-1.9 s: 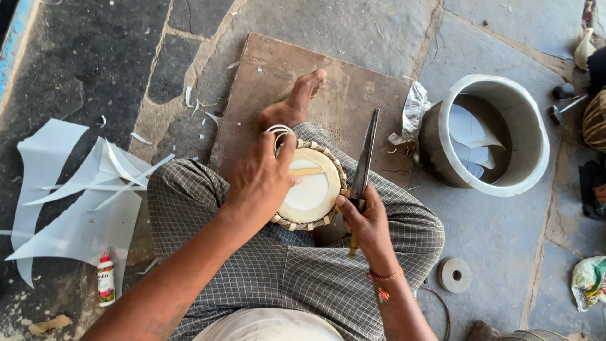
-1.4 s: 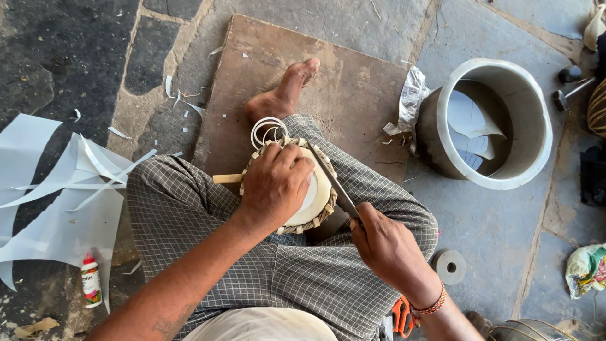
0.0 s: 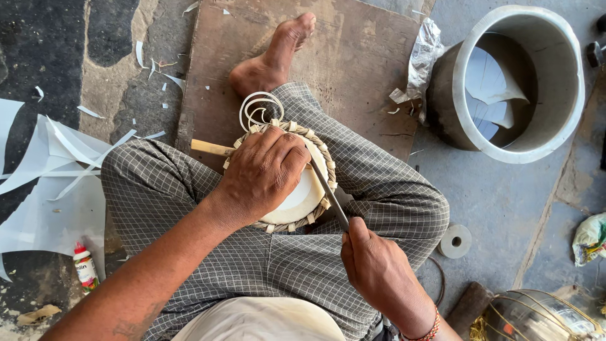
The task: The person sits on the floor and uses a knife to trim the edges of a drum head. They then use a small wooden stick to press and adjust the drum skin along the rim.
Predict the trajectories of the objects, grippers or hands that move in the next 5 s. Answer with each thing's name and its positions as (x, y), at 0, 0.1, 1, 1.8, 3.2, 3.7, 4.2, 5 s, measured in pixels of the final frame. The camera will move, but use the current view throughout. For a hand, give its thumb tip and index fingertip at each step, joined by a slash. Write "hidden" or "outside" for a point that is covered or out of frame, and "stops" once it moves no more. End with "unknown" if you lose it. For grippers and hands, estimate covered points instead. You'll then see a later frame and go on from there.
long metal knife: (332, 200) (333, 202) (320, 218) (348, 169) (332, 190) (327, 201) (319, 207) (366, 150)
flat wooden stick: (220, 150) (219, 147) (233, 130) (214, 167) (217, 154) (224, 141) (231, 129) (286, 155)
left hand: (301, 160)/(302, 152) (302, 161)/(300, 153) (303, 166)/(305, 155) (300, 157)/(302, 147) (302, 162)/(300, 152) (299, 163)/(302, 152) (298, 165)/(305, 151) (282, 153)/(262, 118)
right hand: (341, 239)/(354, 242) (338, 243)/(352, 245) (314, 265)/(326, 265) (351, 207)/(362, 209) (347, 235)/(359, 237) (333, 248)/(347, 254) (317, 257)/(328, 259) (336, 181)/(344, 179)

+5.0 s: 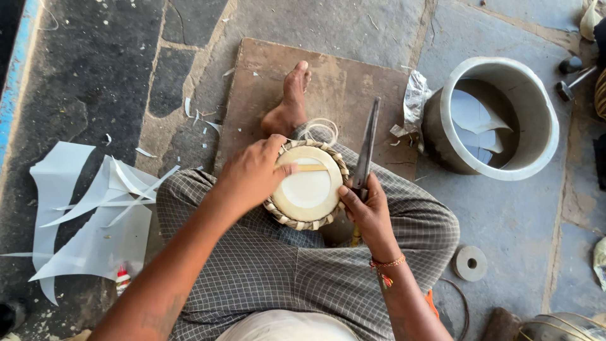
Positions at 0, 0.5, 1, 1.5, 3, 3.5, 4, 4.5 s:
small drum with braided rim: (305, 185) (295, 184) (294, 180) (295, 181) (296, 181) (299, 176) stops
long metal knife: (365, 161) (348, 180) (336, 184) (336, 193) (353, 186) (355, 157) (343, 175) (341, 177)
flat wooden stick: (299, 168) (242, 177) (241, 174) (243, 165) (258, 144) (248, 174) stops
left hand: (296, 166)/(279, 140) (304, 169)/(308, 157) (311, 166)/(309, 160) (311, 166)/(309, 161) (315, 172)/(323, 153) (312, 161)/(311, 142) (311, 160)/(309, 155) (314, 161)/(310, 155)
right hand: (342, 189)/(349, 188) (355, 212)/(365, 211) (352, 214)/(364, 216) (351, 230)/(363, 231) (320, 210)/(330, 212) (354, 187)/(361, 192) (363, 201)/(373, 199) (364, 205)/(378, 206)

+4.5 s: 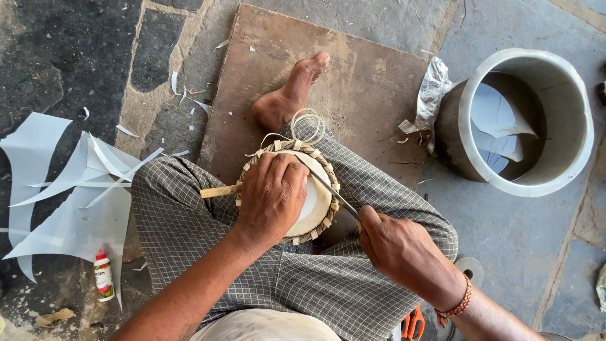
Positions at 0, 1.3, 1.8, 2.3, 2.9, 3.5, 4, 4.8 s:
long metal knife: (336, 194) (336, 212) (341, 212) (339, 195) (334, 196) (331, 204) (328, 209) (319, 225)
flat wooden stick: (225, 190) (228, 175) (227, 170) (226, 202) (226, 207) (223, 189) (226, 178) (230, 163)
left hand: (306, 176)/(302, 170) (301, 180)/(301, 171) (297, 186)/(299, 178) stops
right hand: (358, 230)/(373, 233) (349, 256)/(359, 261) (347, 256)/(358, 261) (352, 233)/(369, 241) (357, 234)/(368, 234) (347, 248)/(357, 247) (337, 255)/(350, 260) (315, 274)/(327, 281)

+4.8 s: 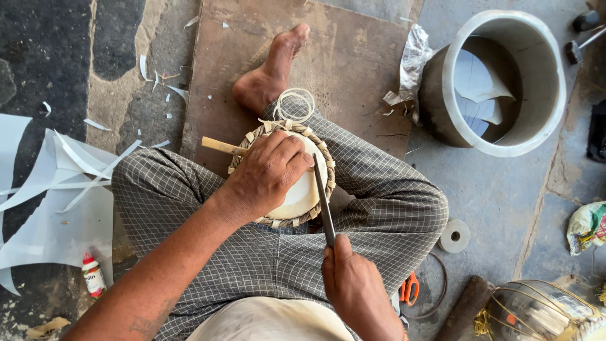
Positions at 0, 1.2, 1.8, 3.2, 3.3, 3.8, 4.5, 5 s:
long metal knife: (324, 205) (356, 151) (335, 170) (333, 182) (333, 185) (329, 197) (320, 206) (342, 189)
flat wooden stick: (230, 149) (283, 161) (219, 181) (223, 169) (222, 167) (223, 156) (228, 139) (235, 135)
left hand: (305, 166)/(310, 156) (271, 170)/(273, 125) (302, 157)/(299, 147) (305, 161)/(308, 153) (303, 162)/(308, 155) (305, 167)/(308, 158) (304, 168)/(307, 165) (301, 176)/(306, 162)
right hand: (325, 252)/(337, 258) (329, 183)/(338, 181) (358, 205)/(369, 205) (352, 225)/(365, 224) (352, 229)/(361, 228) (339, 244)/(349, 245) (321, 256)/(331, 261) (310, 220)/(319, 225)

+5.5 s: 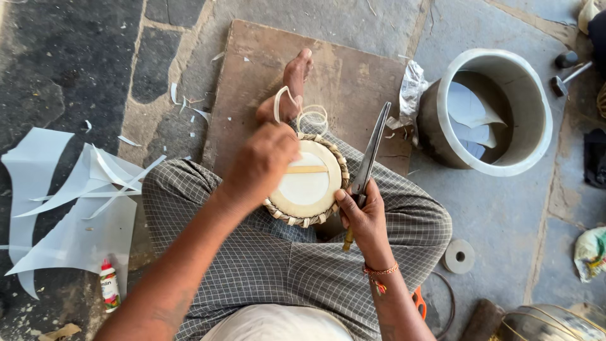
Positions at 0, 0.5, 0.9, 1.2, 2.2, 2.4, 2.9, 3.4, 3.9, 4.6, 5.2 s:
long metal knife: (365, 168) (359, 162) (359, 148) (354, 150) (353, 175) (351, 172) (344, 180) (343, 181) (344, 185) (341, 190) (349, 183)
flat wooden stick: (297, 170) (302, 173) (303, 170) (245, 181) (246, 187) (245, 187) (248, 187) (249, 186) (249, 179) (247, 174) (244, 176)
left hand: (298, 149)/(293, 145) (313, 178)/(313, 137) (308, 177)/(301, 157) (310, 169)/(305, 159) (328, 166)/(318, 153) (327, 163)/(317, 156) (317, 162)/(315, 158) (320, 166)/(320, 156) (317, 164)/(320, 156) (317, 166)/(317, 159) (320, 168)/(318, 159)
right hand: (340, 192)/(349, 196) (336, 195)/(346, 193) (338, 185)/(349, 180) (339, 186)/(352, 185) (377, 206)/(382, 202) (378, 205)/(383, 202) (374, 209)/(379, 206) (374, 212)/(381, 209) (372, 222)/(378, 217) (365, 229)/(374, 227) (369, 216)/(380, 217)

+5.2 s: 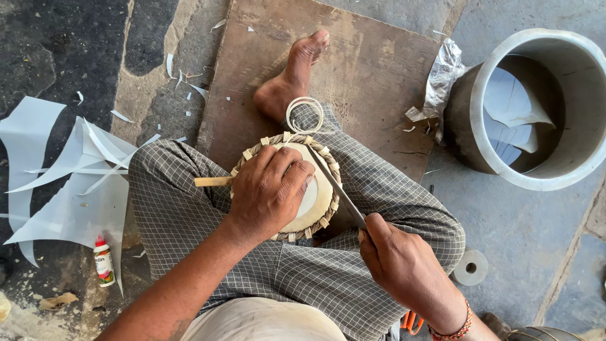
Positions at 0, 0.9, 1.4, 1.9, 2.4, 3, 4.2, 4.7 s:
long metal knife: (343, 195) (339, 196) (339, 203) (338, 188) (336, 191) (333, 206) stops
flat wooden stick: (219, 181) (220, 188) (220, 184) (220, 195) (220, 191) (218, 180) (223, 164) (224, 159)
right hand: (359, 236)/(372, 239) (362, 239)/(373, 239) (356, 247)/(369, 250) (363, 230)/(376, 231) (360, 233)/(371, 232) (345, 254)/(359, 255) (336, 242)/(348, 252) (333, 247)/(345, 256)

